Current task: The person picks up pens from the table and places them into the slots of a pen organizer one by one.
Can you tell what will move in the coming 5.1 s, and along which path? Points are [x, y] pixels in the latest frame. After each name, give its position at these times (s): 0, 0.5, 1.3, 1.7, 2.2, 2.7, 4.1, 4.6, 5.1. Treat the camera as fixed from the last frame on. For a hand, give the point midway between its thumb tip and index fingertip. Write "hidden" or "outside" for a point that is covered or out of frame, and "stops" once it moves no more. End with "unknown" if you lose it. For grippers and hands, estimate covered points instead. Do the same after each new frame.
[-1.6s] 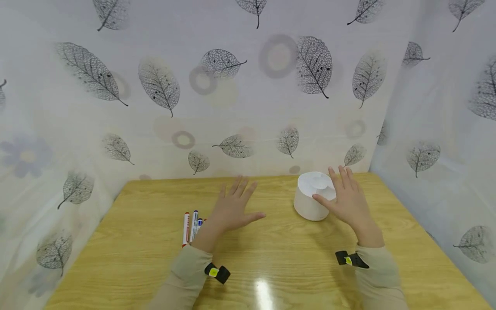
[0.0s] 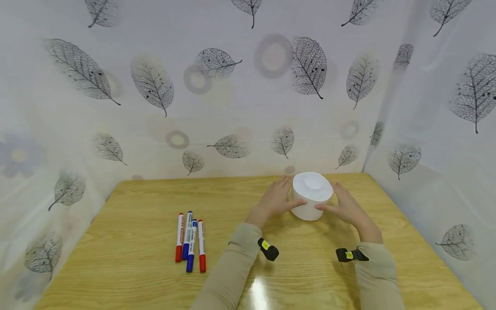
white round pen organizer: [312, 195] [309, 197] [297, 199] [290, 200] [281, 202] [272, 205] [252, 216] stops
left hand: [300, 188] [298, 189] [287, 193] [280, 195] [269, 197] [259, 201] [238, 213] [234, 215] [217, 225]
right hand: [319, 194] [317, 194] [306, 196] [300, 198] [289, 200] [280, 203] [262, 214] stops

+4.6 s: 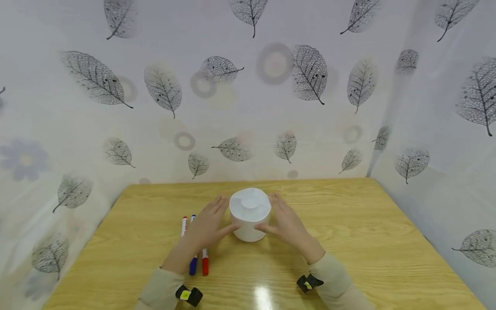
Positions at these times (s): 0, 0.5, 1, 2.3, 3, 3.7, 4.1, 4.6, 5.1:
red-capped marker: [184, 227] [184, 227] [184, 227] [178, 240] [179, 226] [198, 208] [205, 197] [216, 197] [222, 204]
left hand: [233, 213] [216, 221] [191, 228] [183, 228] [181, 218] [197, 202] [203, 194] [214, 198] [219, 205]

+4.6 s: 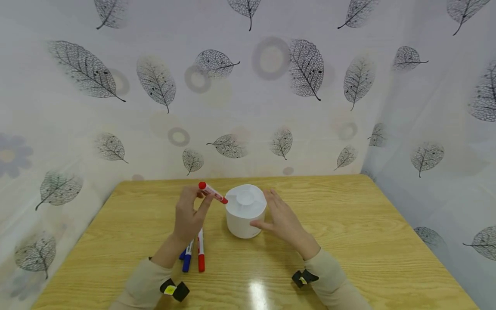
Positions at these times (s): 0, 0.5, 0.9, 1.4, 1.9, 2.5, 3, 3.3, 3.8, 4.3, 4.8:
red-capped marker: [213, 193] [220, 200] [235, 209] stops
blue-capped marker: [182, 256] [182, 256] [182, 256] [182, 256] [182, 256] [182, 256] [183, 233] [177, 234] [178, 223] [190, 207] [199, 187]
left hand: [211, 194] [216, 201] [218, 197] [206, 205] [190, 210] [187, 216] [187, 217] [187, 218] [192, 208] [196, 196] [197, 178]

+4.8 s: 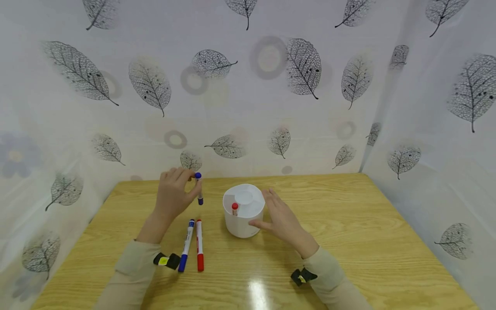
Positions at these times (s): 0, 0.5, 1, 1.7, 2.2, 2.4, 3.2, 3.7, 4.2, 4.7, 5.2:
blue-capped marker: [199, 189] [210, 178] [219, 182] [227, 191] stops
blue-capped marker: [186, 245] [186, 245] [186, 245] [186, 245] [186, 245] [186, 245] [182, 248] [189, 238] [193, 223] [202, 205] [223, 184]
left hand: [196, 179] [200, 170] [211, 178] [205, 197] [192, 223] [189, 226] [191, 232] [194, 221] [196, 209] [201, 192] [219, 174]

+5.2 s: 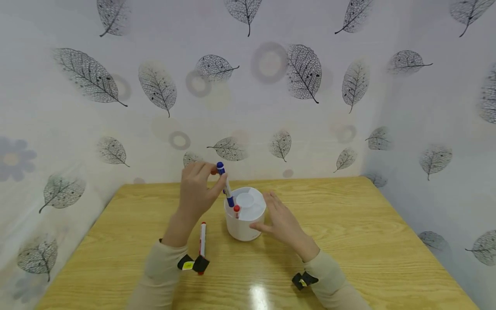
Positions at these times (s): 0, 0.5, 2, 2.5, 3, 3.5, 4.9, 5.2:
blue-capped marker: [226, 184] [249, 179] [261, 200] stops
red-capped marker: [202, 245] [202, 245] [202, 245] [202, 245] [195, 236] [191, 239] [207, 229] [213, 221]
left hand: [222, 175] [244, 173] [212, 217] [200, 226] [203, 227] [207, 228] [217, 217] [220, 209]

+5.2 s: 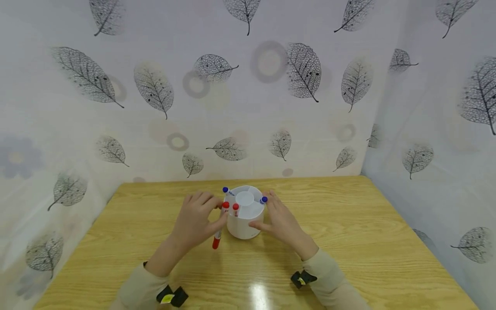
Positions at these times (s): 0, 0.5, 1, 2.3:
red-capped marker: [221, 226] [230, 208] [237, 205] [242, 210]
left hand: [222, 212] [227, 196] [233, 199] [227, 213]

